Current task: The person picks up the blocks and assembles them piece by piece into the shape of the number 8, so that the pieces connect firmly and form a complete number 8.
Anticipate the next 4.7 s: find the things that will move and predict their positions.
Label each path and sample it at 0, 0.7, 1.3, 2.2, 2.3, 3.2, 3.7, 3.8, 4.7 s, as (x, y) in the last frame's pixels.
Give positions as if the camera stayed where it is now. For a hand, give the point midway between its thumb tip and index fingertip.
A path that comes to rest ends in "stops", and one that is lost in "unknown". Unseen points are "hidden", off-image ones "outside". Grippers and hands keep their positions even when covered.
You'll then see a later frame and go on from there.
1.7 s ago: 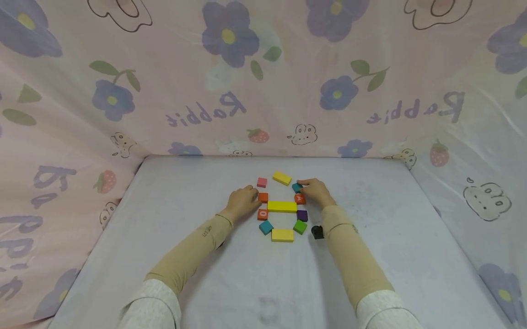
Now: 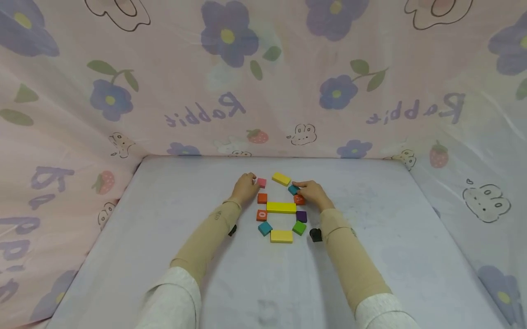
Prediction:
right hand: (299, 187) (299, 188) (300, 188) (299, 188) (299, 188) (292, 180) (285, 183) stops

